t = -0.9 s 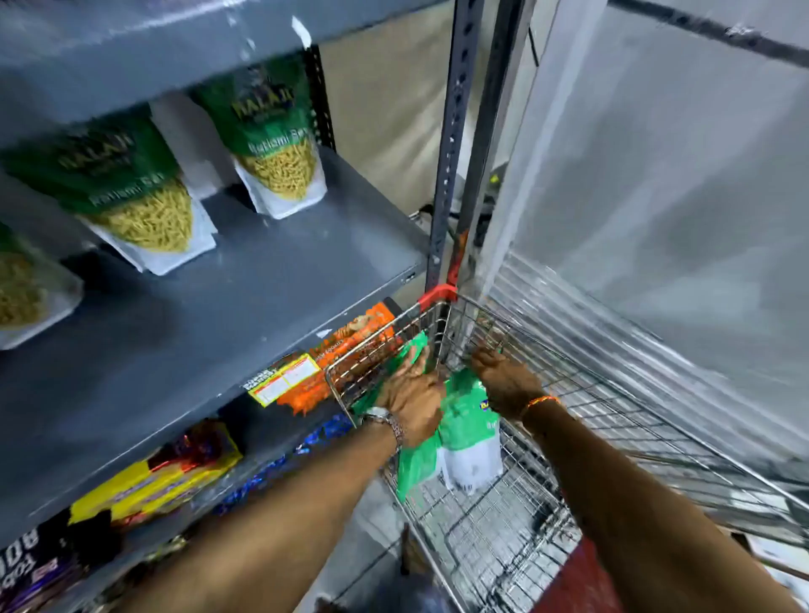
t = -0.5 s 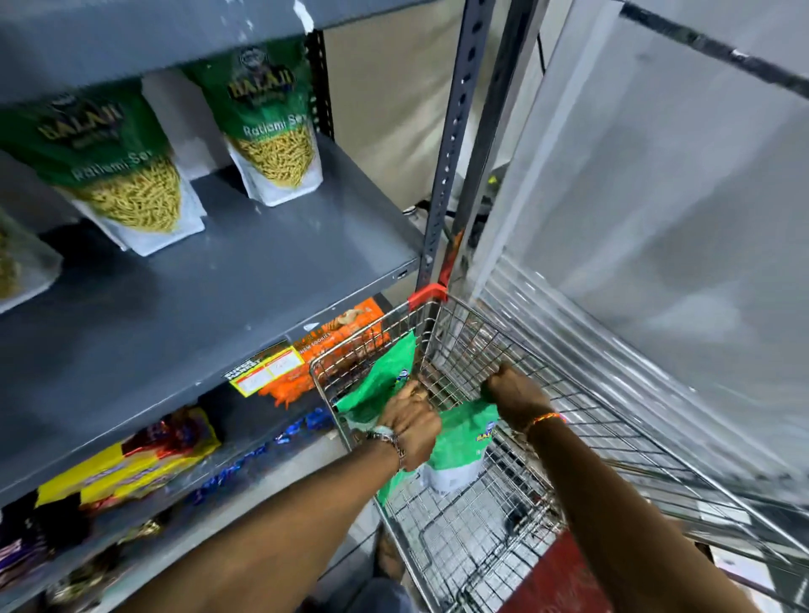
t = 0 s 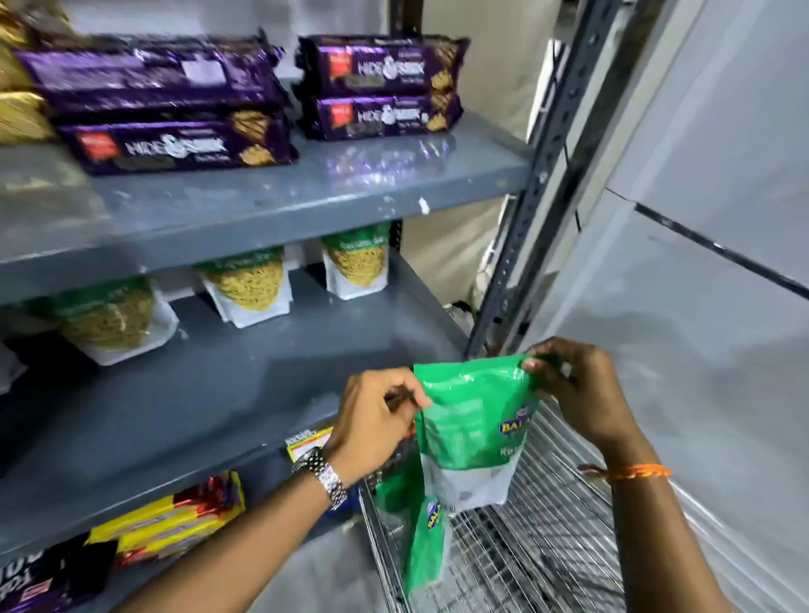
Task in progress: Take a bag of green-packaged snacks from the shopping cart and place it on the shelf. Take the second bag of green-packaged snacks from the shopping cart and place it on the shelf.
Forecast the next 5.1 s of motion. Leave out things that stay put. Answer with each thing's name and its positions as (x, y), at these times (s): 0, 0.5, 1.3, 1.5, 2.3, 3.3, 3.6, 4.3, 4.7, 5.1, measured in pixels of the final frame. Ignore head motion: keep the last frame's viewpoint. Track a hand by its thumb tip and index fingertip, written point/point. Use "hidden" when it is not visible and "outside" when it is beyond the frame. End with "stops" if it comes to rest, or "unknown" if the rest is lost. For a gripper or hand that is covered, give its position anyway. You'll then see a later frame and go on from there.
green Balaji snack bag: (471, 430) (386, 298) (399, 304) (392, 294) (400, 295) stops
green Balaji snack bag: (427, 541) (427, 541) (427, 541) (427, 541) (452, 511) (179, 380) (207, 352) (253, 350) (264, 338) (264, 338)
green Balaji snack bag: (398, 487) (398, 487) (398, 487) (398, 487) (398, 487) (398, 487) (398, 487) (398, 487) (398, 487) (420, 464)
left hand: (410, 396)/(422, 398) (335, 274)/(336, 264) (358, 305)/(375, 315) (356, 287)/(388, 293) (441, 564)/(437, 549) (179, 318)/(153, 317) (162, 308)/(163, 304) (195, 341)/(242, 339) (174, 351)/(203, 350) (404, 494)/(406, 482)
right hand: (520, 360)/(517, 360) (427, 234)/(436, 221) (412, 360)/(410, 314) (403, 372)/(403, 317) (477, 495)/(471, 497) (316, 292)/(304, 290) (292, 305)/(285, 280) (283, 415)/(285, 357) (343, 421)/(335, 378) (444, 445)/(436, 421)

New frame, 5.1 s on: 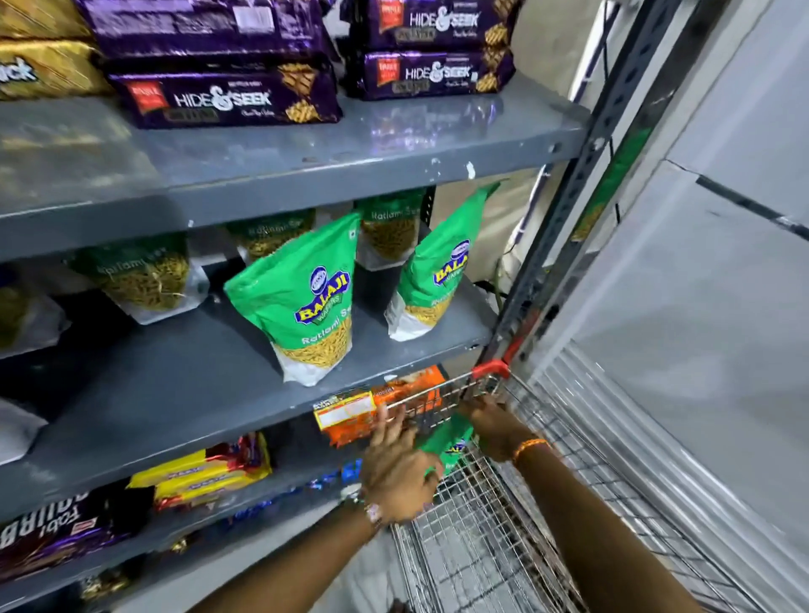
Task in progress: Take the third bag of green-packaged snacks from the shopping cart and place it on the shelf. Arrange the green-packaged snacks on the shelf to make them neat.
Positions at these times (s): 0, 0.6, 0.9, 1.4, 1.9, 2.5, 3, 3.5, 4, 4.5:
green Balaji snack bag: (447, 442) (469, 459) (397, 483) (84, 388) (133, 347) (155, 356) (145, 348) (139, 344) (130, 349) (123, 350)
left hand: (433, 469)/(435, 458) (428, 471)/(439, 465) (290, 474)/(248, 444) outside (101, 400)/(63, 394) (164, 454)/(120, 381) (162, 410)/(102, 399) (123, 417)/(101, 378) (140, 425)/(100, 381) (157, 415)/(110, 382)
right hand: (473, 426)/(465, 403) (511, 410)/(502, 405) (448, 383)/(451, 384) (122, 302)/(101, 302) (165, 370)/(148, 313) (182, 416)/(172, 381) (285, 398)/(345, 317) (278, 380)/(341, 324) (344, 358)/(410, 331) (402, 323)/(452, 288)

